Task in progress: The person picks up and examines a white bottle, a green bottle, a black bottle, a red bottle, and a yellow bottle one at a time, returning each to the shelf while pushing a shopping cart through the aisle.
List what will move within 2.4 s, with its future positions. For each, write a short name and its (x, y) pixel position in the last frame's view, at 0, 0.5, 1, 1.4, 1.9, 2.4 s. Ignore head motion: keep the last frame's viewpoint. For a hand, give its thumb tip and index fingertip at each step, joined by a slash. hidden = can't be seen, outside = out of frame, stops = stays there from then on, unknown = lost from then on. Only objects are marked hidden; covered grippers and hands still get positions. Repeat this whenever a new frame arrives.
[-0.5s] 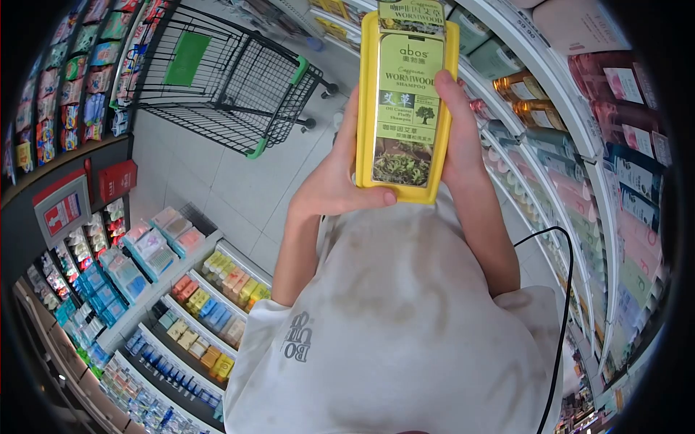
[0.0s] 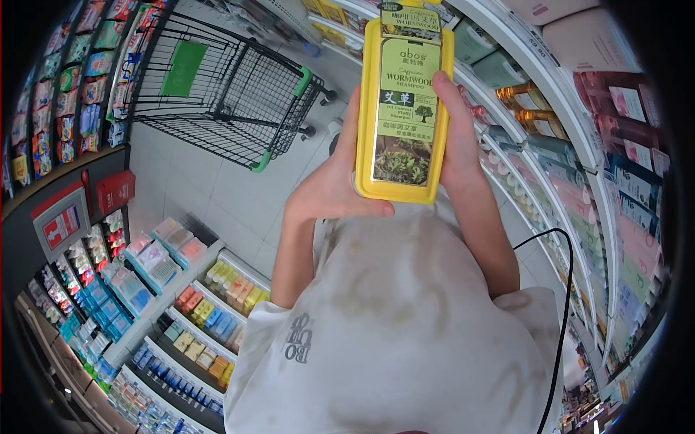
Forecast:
yellow shampoo pump bottle: (406, 109) (316, 58) (300, 55) (329, 62) (387, 90) (391, 103)
left hand: (397, 212)/(363, 89) (315, 138)/(283, 56) (291, 117)/(267, 49) (330, 138)/(294, 60) (368, 188)/(322, 102) (350, 189)/(386, 131)
right hand: (440, 73)/(398, 66) (340, 27)/(321, 39) (332, 28)/(309, 36) (365, 32)/(338, 38) (417, 57)/(387, 50) (446, 71)/(380, 54)

